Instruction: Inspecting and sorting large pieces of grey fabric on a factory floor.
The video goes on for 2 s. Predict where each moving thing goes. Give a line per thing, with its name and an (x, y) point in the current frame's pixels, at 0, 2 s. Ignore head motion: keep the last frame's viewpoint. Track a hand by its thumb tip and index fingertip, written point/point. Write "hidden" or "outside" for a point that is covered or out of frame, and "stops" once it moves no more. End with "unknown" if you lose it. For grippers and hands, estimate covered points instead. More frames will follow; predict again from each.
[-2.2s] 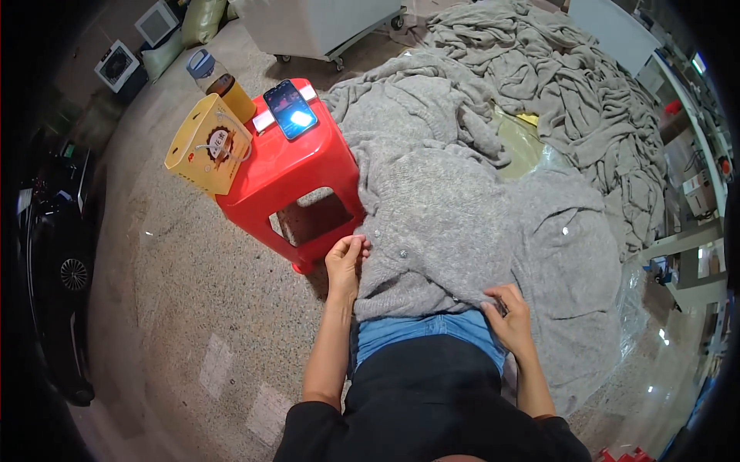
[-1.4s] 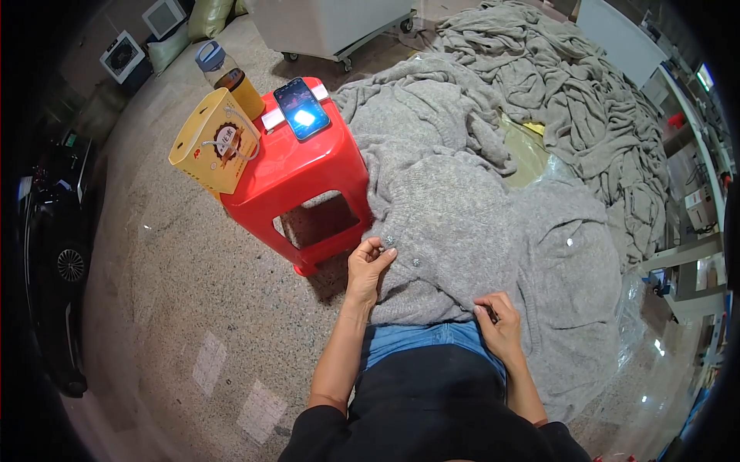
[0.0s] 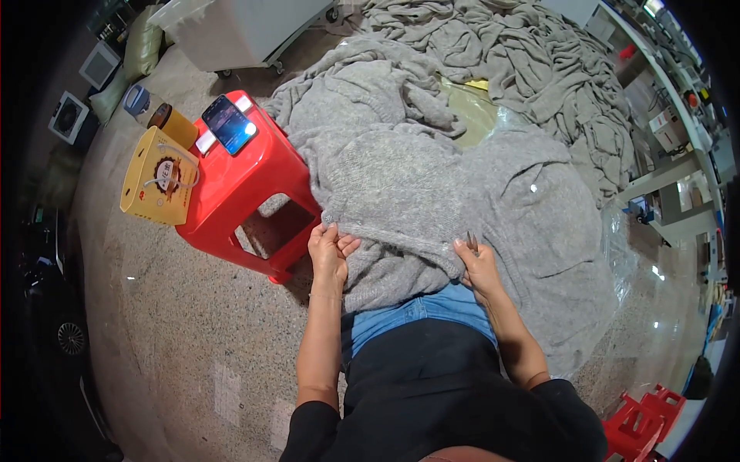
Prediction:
grey knit cardigan: (399, 202) (512, 199)
left hand: (333, 221)/(334, 221) (362, 232)/(370, 212)
right hand: (455, 243)/(457, 256) (667, 251)/(674, 240)

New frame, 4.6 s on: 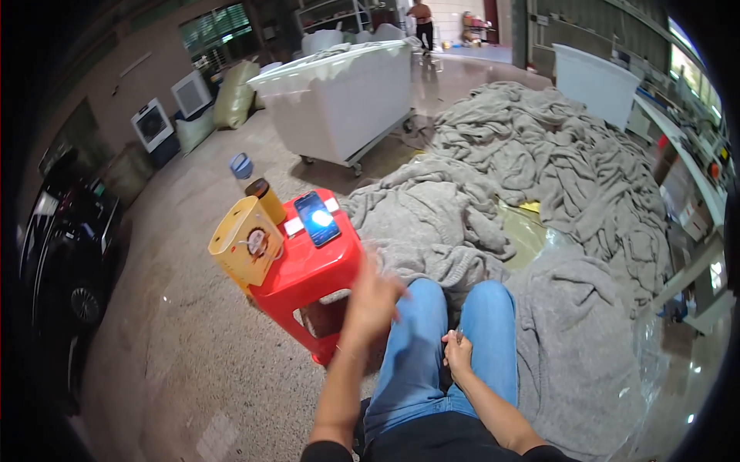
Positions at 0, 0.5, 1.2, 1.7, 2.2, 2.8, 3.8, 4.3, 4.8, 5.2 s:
left hand: (386, 288)/(362, 268) (281, 182)/(281, 186) (273, 195)/(275, 198) (289, 194)/(266, 195) (285, 194)/(278, 197) (291, 196)/(291, 197) (300, 195)/(286, 203) (388, 267)/(392, 258) (451, 361)/(449, 341) (458, 365)/(459, 348)

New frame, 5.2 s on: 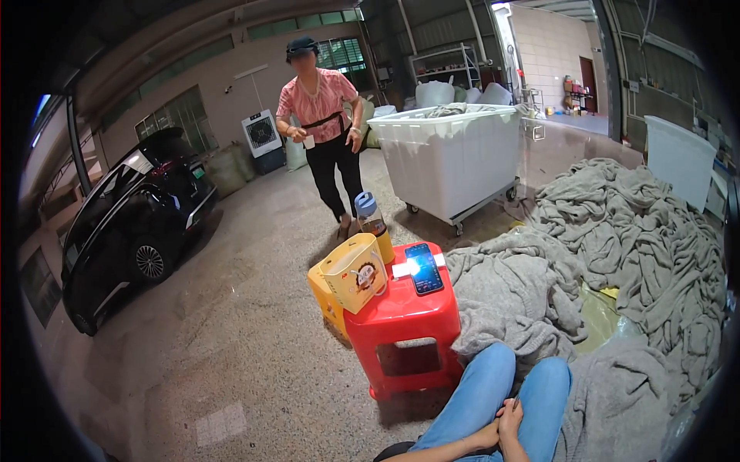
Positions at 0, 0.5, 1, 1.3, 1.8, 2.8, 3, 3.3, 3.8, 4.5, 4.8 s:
left hand: (508, 432)/(514, 416) (509, 428)/(514, 410) (509, 429)/(513, 412) (511, 431)/(515, 415) (511, 437)/(518, 421) (506, 430)/(512, 417) (507, 430)/(512, 416) (507, 430)/(514, 418) (502, 432)/(508, 418) (499, 437)/(501, 426) (496, 397)/(497, 394)

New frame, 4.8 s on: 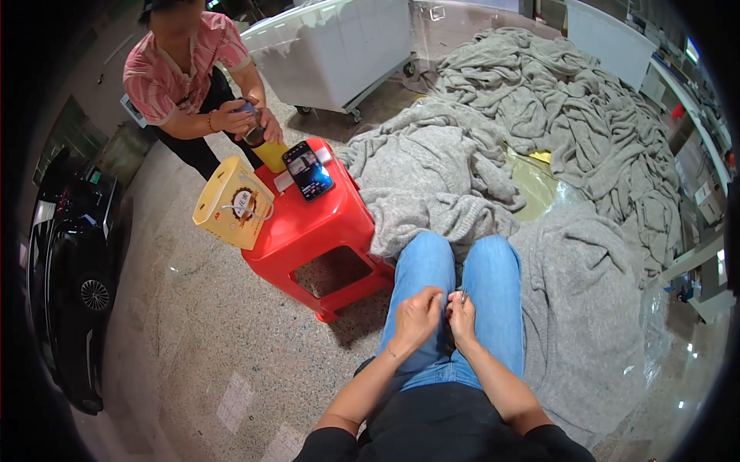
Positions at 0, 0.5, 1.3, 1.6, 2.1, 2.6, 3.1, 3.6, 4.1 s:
grey knit cardigan: (437, 219) (437, 219) (434, 214) (435, 213) (434, 208) (460, 229) (450, 225) (472, 283) (456, 280)
small dark thread snips: (464, 297) (466, 294) (460, 302) (473, 288) (493, 264) (512, 240) (499, 272) (483, 306) (466, 339)
left hand: (439, 296)/(439, 292) (464, 311)/(464, 299) (397, 240)/(403, 226) (399, 214)/(400, 207) (367, 199)/(351, 172) (430, 240)/(440, 222) (389, 221)/(389, 207) (390, 276)/(393, 264) (386, 302)/(390, 306)
right hand: (458, 292)/(449, 300) (462, 295)/(455, 300) (448, 294)/(449, 293) (456, 232)/(488, 208) (522, 191)/(521, 183) (504, 249)/(500, 227) (527, 217)/(524, 220) (522, 373)/(524, 371) (458, 344)/(465, 334)

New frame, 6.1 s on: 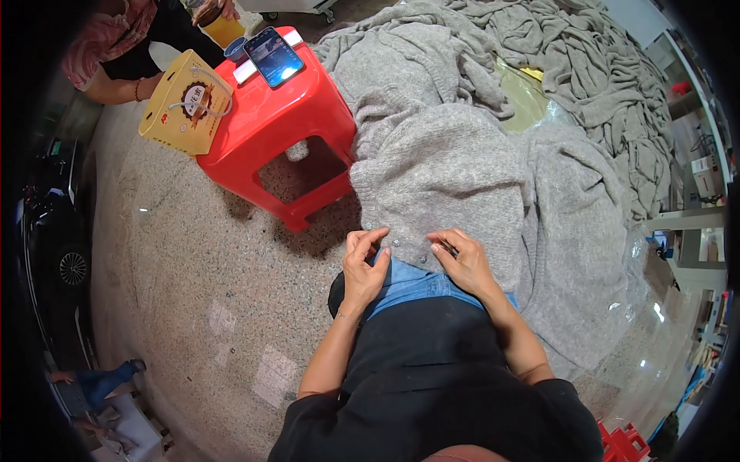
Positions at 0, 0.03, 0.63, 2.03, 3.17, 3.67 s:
grey knit cardigan: (445, 185) (445, 185) (445, 187) (450, 182) (449, 157) (613, 135)
small dark thread snips: (449, 247) (449, 248) (448, 246) (493, 248) (554, 268) hidden
left hand: (387, 250)/(386, 232) (386, 251)/(386, 232) (405, 263)/(406, 253) (403, 248)/(404, 241) (429, 160)/(420, 121) (484, 5)/outside
right hand: (437, 247)/(434, 237) (438, 247)/(434, 236) (440, 244)/(436, 233) (476, 256)/(475, 252) (524, 275)/(525, 256) unknown

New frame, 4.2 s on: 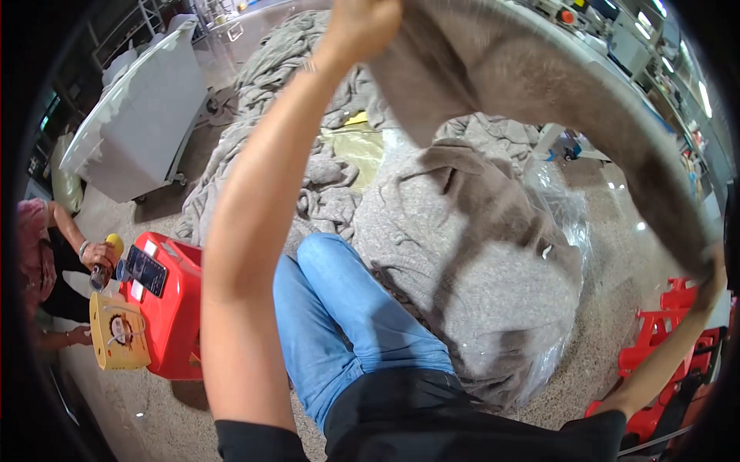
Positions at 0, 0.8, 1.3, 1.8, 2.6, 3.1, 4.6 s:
grey knit cardigan: (543, 81) (460, 228) stops
grey knit cardigan: hidden (252, 200) (256, 210) (259, 184) (260, 106) (318, 288) (312, 299)
small dark thread snips: hidden (463, 304) (408, 269) hidden hidden hidden (363, 310)
left hand: outside (271, 221)/(270, 212) (313, 253)/(330, 238) (296, 189)/(308, 176) unknown
right hand: (715, 253)/(722, 232) (454, 309)/(453, 307) (395, 270)/(394, 270) (341, 240)/(357, 208) (342, 191)/(418, 131) (381, 337)/(373, 312) (353, 315)/(360, 306)

